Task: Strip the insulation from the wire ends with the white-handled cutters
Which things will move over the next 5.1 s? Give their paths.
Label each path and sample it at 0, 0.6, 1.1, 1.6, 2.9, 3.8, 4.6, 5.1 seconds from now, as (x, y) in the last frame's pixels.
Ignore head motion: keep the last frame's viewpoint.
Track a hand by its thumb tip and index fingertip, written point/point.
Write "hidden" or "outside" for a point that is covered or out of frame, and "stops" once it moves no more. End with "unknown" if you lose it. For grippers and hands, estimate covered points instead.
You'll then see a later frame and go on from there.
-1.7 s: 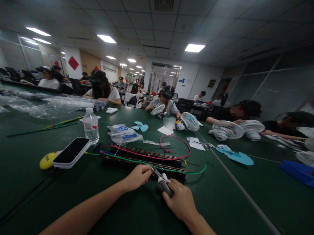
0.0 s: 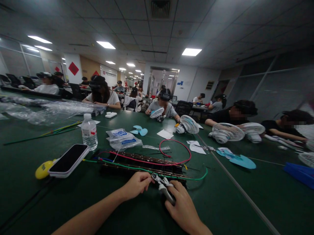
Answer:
left hand: (153, 178)/(154, 183) (153, 178)/(149, 185) (153, 176)/(150, 185) (152, 176)/(149, 184) (153, 176)/(148, 186) stops

